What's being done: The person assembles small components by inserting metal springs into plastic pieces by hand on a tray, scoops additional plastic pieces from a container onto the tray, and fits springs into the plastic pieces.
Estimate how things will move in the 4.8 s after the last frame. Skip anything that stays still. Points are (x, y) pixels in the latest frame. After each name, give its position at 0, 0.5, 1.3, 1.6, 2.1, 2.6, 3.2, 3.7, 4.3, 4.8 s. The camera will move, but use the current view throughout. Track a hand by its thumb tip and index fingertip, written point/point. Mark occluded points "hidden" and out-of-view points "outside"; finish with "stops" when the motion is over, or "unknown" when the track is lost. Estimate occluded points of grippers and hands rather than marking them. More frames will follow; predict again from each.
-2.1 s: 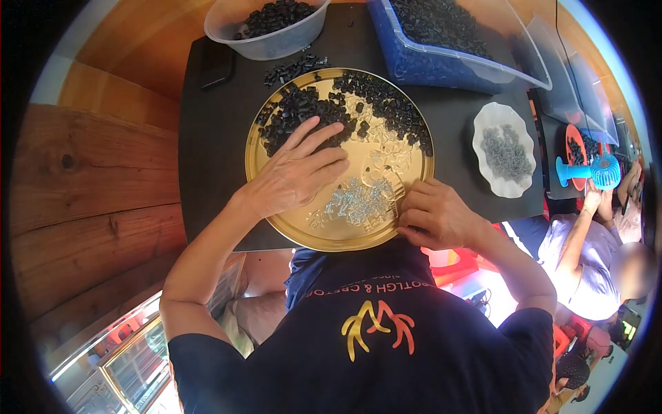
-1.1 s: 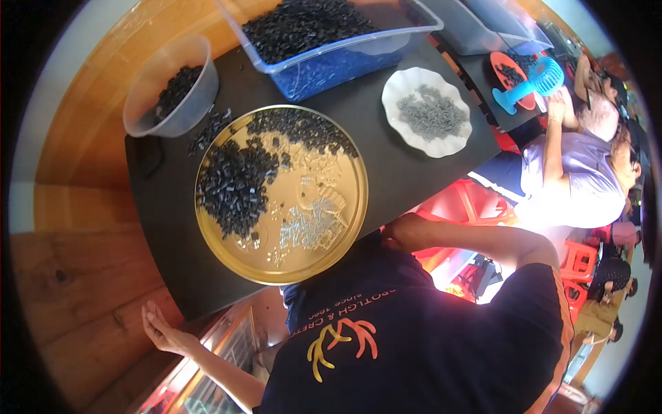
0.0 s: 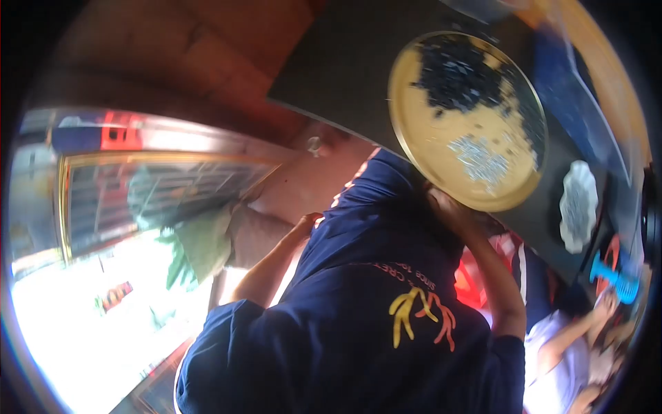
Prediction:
dark work table: (372, 78) (372, 78) (372, 78) (372, 78) (372, 78) (372, 78) (372, 78) (372, 78) (542, 168) (559, 177)
red plastic stool: (468, 285) (468, 285) (468, 285) (468, 285) (468, 285) (468, 285) (452, 264) (446, 281) (450, 286) (450, 286)
red plastic seat stool: (313, 218) (343, 195) hidden hidden (405, 186) (409, 195) stops
left hand: (327, 218)/(329, 215) (331, 236)/(333, 234) (368, 156)/(366, 157) (363, 156)/(362, 157) (339, 173)/(338, 173) (331, 178)/(330, 178) (320, 187)/(319, 187) (318, 165)/(322, 165) (301, 81)/(321, 71) (295, 70)/(308, 70)
right hand: (430, 195)/(430, 184) (435, 195)/(438, 191) (414, 196)/(416, 193) (398, 193)/(399, 188) (389, 207)/(388, 201) (471, 244)/(473, 248) (443, 271)/(442, 274) (426, 298)/(429, 295) (569, 272)/(562, 240) (571, 256)/(560, 253)

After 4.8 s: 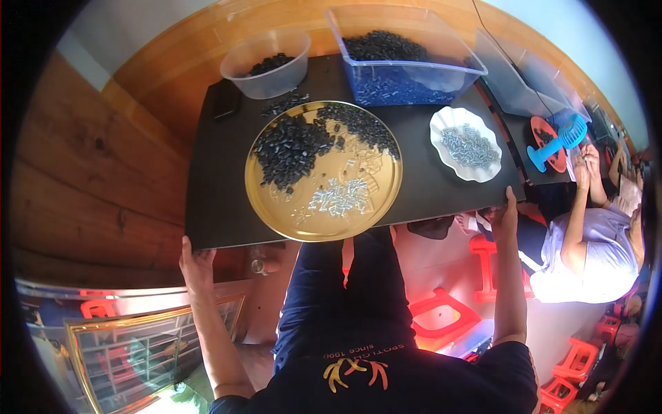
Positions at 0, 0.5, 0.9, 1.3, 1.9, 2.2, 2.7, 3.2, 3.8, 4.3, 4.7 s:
dark work table: (409, 155) (405, 136) (403, 136) (401, 137) (403, 148) (217, 167) stops
small black plastic piece: hidden hidden hidden hidden hidden hidden hidden (334, 137) (316, 148) (278, 172) (259, 183)
left hand: (182, 238)/(194, 232) (180, 235)/(192, 231) (175, 229)/(189, 226) (175, 228)/(188, 224) (176, 229)/(187, 226) (158, 228)/(165, 221) (264, 360)/(342, 354) (295, 296)/(324, 297) (288, 170)/(294, 157) (276, 177)/(279, 167) (257, 186)/(260, 178)
right hand: (510, 187)/(498, 197) (514, 191)/(501, 202) (516, 194)/(505, 207) (518, 199)/(506, 207) (519, 199)/(507, 209) (517, 216)/(504, 239) (391, 179)/(388, 175) (344, 137)/(341, 133) (319, 155)/(316, 138) (348, 146)/(347, 140) (353, 156)/(354, 152)

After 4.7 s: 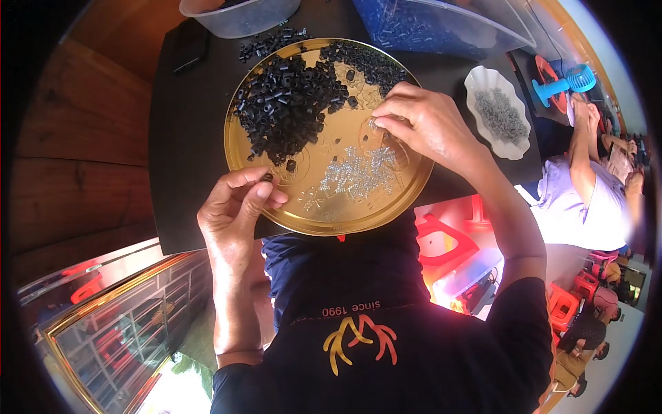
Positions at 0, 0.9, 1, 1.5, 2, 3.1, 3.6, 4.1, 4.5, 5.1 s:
small black plastic piece: (267, 178) (350, 184) (355, 197) (347, 244) (301, 234) (259, 210) (299, 175) (305, 175) (314, 170) (318, 164)
tiny metal spring: (372, 123) (355, 183) (359, 194) hidden hidden hidden hidden hidden hidden hidden
left hand: (265, 185)/(265, 170) (342, 190)/(345, 175) (348, 205)/(353, 193) (340, 250)/(345, 239) (296, 243)/(296, 228) (259, 214)/(253, 204) (294, 183)/(291, 167) (301, 183)/(299, 171) (305, 175)/(306, 170) (310, 174)/(309, 157)
right hand: (386, 122)/(385, 115) (365, 190)/(367, 181) (367, 203)/(371, 189) (328, 167)/(319, 158) (313, 163)/(302, 157) (289, 177)/(278, 173) (310, 170)/(295, 159) (316, 169)/(308, 164) (323, 170)/(320, 162) (333, 162)/(331, 162)

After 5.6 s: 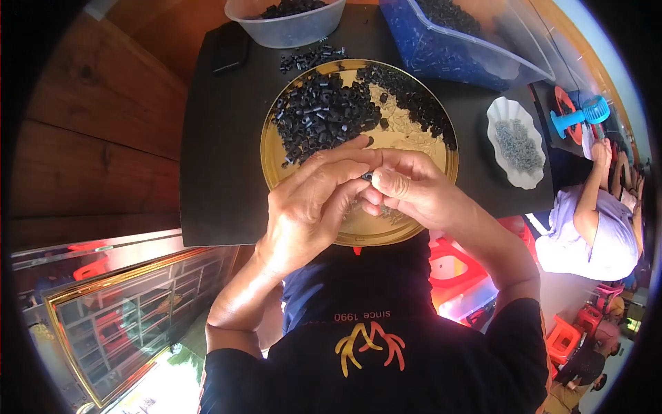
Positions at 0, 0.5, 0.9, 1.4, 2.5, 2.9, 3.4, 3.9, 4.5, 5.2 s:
small black plastic piece: (366, 177) (373, 156) (370, 164) (368, 163) (365, 146) hidden hidden hidden hidden hidden
small black plastic piece: hidden hidden hidden hidden hidden hidden (381, 120) (374, 156) (287, 159) (331, 165)
left hand: (362, 184)/(368, 168) (364, 164)/(371, 147) (359, 172)/(363, 156) (359, 172)/(362, 160) (356, 151)/(360, 134) outside (304, 77)/(297, 52) (363, 171)/(366, 149) (282, 164)/(281, 152) (327, 171)/(328, 159)
right hand: (379, 170)/(356, 180) (389, 154)/(370, 156) (382, 163)/(371, 163) (375, 170)/(378, 166) (385, 154)/(349, 158) (408, 103)/(402, 99) (388, 124)/(390, 119) (381, 165)/(375, 147) (414, 142)/(410, 137) (400, 148)/(401, 142)

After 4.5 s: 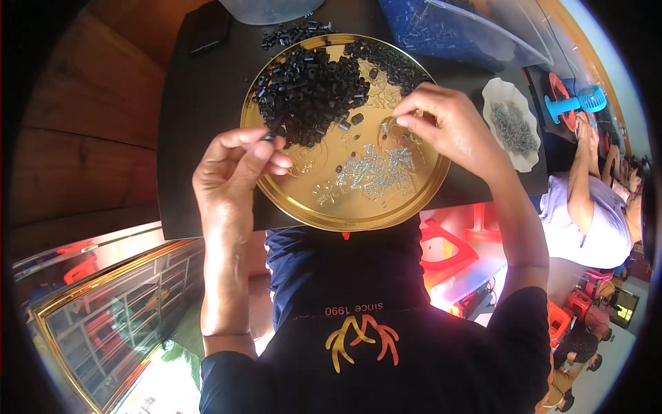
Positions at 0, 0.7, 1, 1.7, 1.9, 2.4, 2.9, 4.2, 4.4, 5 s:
small black plastic piece: (269, 139) (318, 144) (346, 145) (294, 168) (237, 162) (227, 171) (241, 171) (255, 169) (284, 163) (323, 150)
small black plastic plunger: hidden hidden hidden hidden hidden hidden hidden (291, 157) (299, 153) (329, 148)
tiny metal spring: hidden (385, 125) (362, 139) hidden hidden hidden hidden hidden hidden hidden
left hand: (263, 144)/(262, 130) (314, 150)/(315, 136) (342, 152)/(343, 138) (288, 172)/(290, 159) (230, 168)/(232, 156) (221, 178)/(224, 165) (236, 177)/(237, 164) (250, 173)/(252, 162) (279, 169)/(280, 156) (318, 158)/(321, 144)
right hand: (408, 119)/(404, 113) (393, 125)/(394, 119) (374, 147)/(369, 130) (375, 113)/(372, 105) (369, 121)/(365, 115) (320, 151)/(318, 145) (321, 159)/(322, 155) (299, 161)/(285, 150) (309, 154)/(297, 139) (337, 148)/(327, 139)

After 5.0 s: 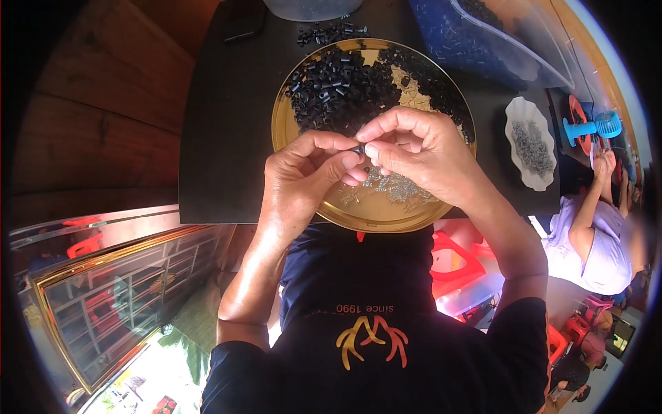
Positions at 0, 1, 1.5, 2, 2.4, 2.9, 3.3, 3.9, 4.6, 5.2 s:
small black plastic piece: (358, 150) (383, 147) (400, 158) outside hidden hidden hidden hidden hidden hidden
small black plastic piece: hidden hidden (394, 123) (394, 123) (394, 123) (399, 119) (396, 140) (295, 133) (317, 164) (353, 165)
small black plastic plunger: (364, 149) (391, 146) (406, 159) hidden hidden hidden hidden hidden hidden hidden
tiny metal spring: hidden hidden hidden hidden hidden hidden hidden hidden (362, 186) (358, 161)
left hand: (353, 157)/(356, 143) (380, 153)/(382, 140) (389, 163)/(403, 147) outside outside (356, 125)/(360, 107) (391, 151)/(393, 134) (295, 137)/(293, 124) (315, 168)/(315, 157) (350, 176)/(347, 159)
right hand: (372, 150)/(363, 140) (400, 147)/(396, 149) (422, 156)/(382, 153) (424, 109)/(402, 107) (410, 128)/(404, 119) (410, 128)/(407, 119) (409, 146)/(405, 135) (379, 171)/(379, 167) (373, 187)/(376, 181) (369, 163)/(368, 154)

